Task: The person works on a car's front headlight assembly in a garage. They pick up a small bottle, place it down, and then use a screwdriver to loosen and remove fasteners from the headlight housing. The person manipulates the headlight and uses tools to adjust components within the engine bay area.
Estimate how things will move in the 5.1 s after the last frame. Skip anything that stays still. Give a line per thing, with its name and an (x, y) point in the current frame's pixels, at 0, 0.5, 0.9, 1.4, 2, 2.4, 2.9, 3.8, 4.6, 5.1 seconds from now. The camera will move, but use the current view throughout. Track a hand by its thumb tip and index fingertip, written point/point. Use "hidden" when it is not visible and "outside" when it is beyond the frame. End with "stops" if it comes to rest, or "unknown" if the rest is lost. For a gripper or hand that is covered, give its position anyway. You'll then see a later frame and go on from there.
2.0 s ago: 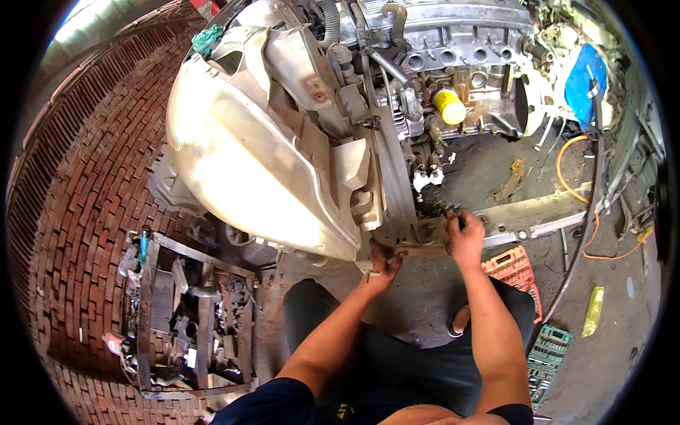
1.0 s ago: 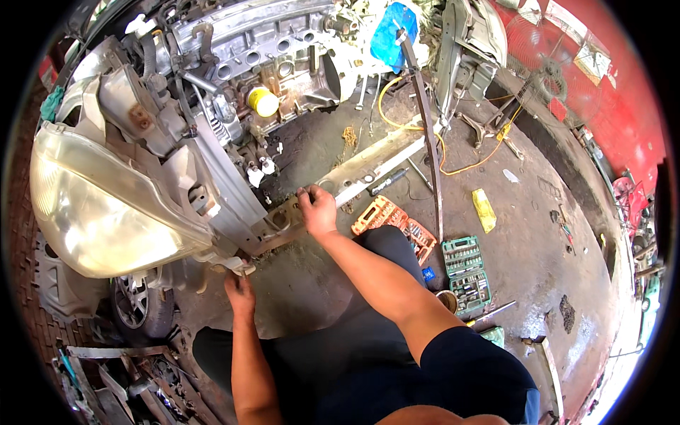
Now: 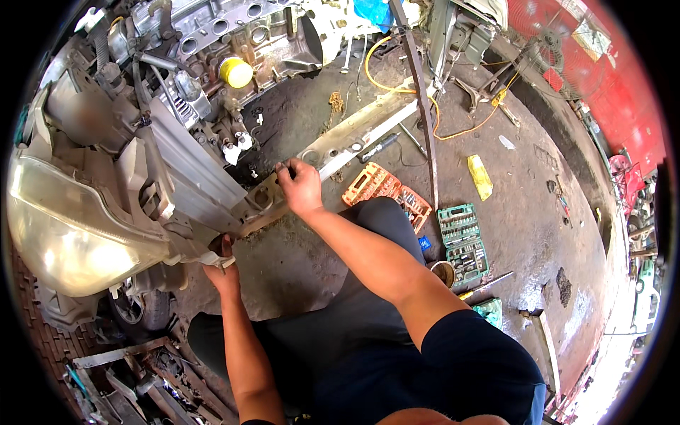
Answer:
left hand: (227, 239)/(224, 238) (226, 238)/(227, 238) (226, 237)/(226, 238) (225, 238)/(229, 239) (229, 237)/(228, 242) (230, 253)/(228, 256) (235, 254)/(233, 250) (232, 239)/(228, 238) (231, 254)/(229, 253) (237, 244)/(233, 240)

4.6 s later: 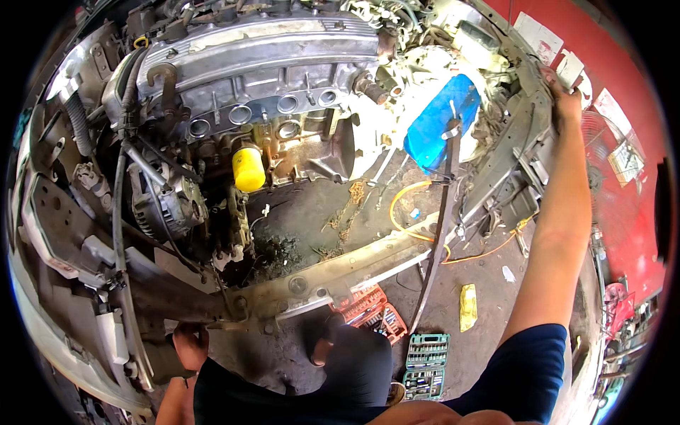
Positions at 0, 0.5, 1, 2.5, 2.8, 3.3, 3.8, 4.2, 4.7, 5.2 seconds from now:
left hand: (201, 329)/(200, 327) (210, 317)/(208, 311) (213, 321)/(212, 316) (216, 332)/(211, 325) (214, 338)/(209, 320) (204, 360)/(202, 348) (210, 401)/(204, 392) unknown
right hand: (547, 79)/(569, 89) (526, 227)/(538, 218) (418, 347)/(425, 334) (240, 350)/(242, 344) (220, 370)/(224, 363) (210, 373)/(213, 364) (236, 360)/(239, 353) (251, 348)/(254, 343) (245, 356)/(250, 350) (254, 358)/(258, 353)

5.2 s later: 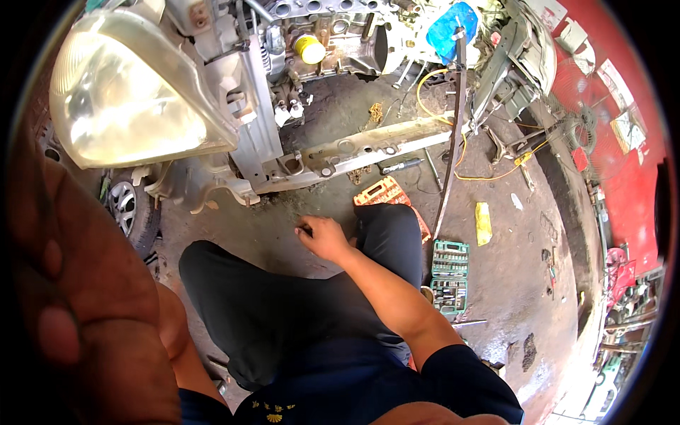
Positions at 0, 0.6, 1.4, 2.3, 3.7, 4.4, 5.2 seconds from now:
left hand: (119, 313)/(59, 257) (83, 309)/(39, 275) unknown
right hand: (297, 231)/(300, 227) (288, 235)/(291, 231) (298, 253)/(301, 242) (271, 240)/(276, 234) (283, 231)/(283, 224) (271, 229)/(273, 223) (296, 184)/(298, 176)

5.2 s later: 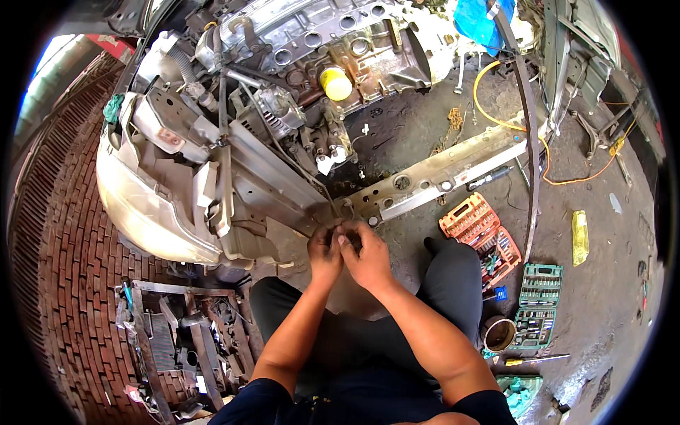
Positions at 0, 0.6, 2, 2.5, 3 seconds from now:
left hand: (339, 231)/(341, 224) (371, 185)/(370, 181) (315, 297)/(295, 280) unknown
right hand: (343, 236)/(347, 227) (371, 232)/(368, 229) (382, 221)/(380, 222) (383, 226)/(381, 226) (378, 230)/(376, 233)

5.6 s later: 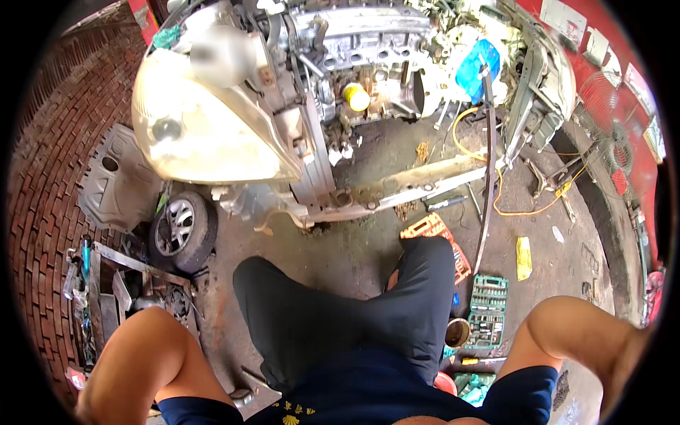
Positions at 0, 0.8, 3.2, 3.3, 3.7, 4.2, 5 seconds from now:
teal-handled screwdriver: hidden hidden (444, 281) (441, 279) (463, 264) (381, 179) (361, 155)

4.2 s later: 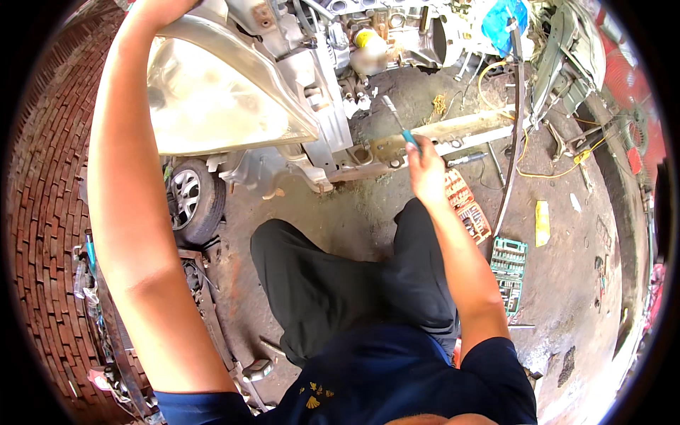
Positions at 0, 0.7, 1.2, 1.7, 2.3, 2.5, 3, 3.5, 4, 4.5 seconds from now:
teal-handled screwdriver: (405, 132) (380, 106) stops
left hand: outside outside outside outside outside outside (358, 142)/(345, 109) (329, 150)/(321, 133) (345, 148)/(331, 125) (348, 141)/(377, 94)
right hand: (415, 145)/(419, 139) (382, 121)/(390, 113) (385, 117)/(389, 117) (392, 113)/(377, 117) (383, 119)/(392, 112) (385, 117)/(392, 116) (381, 118)/(391, 120) (377, 116)/(379, 119) (387, 115)/(379, 116) (378, 115)/(379, 119)

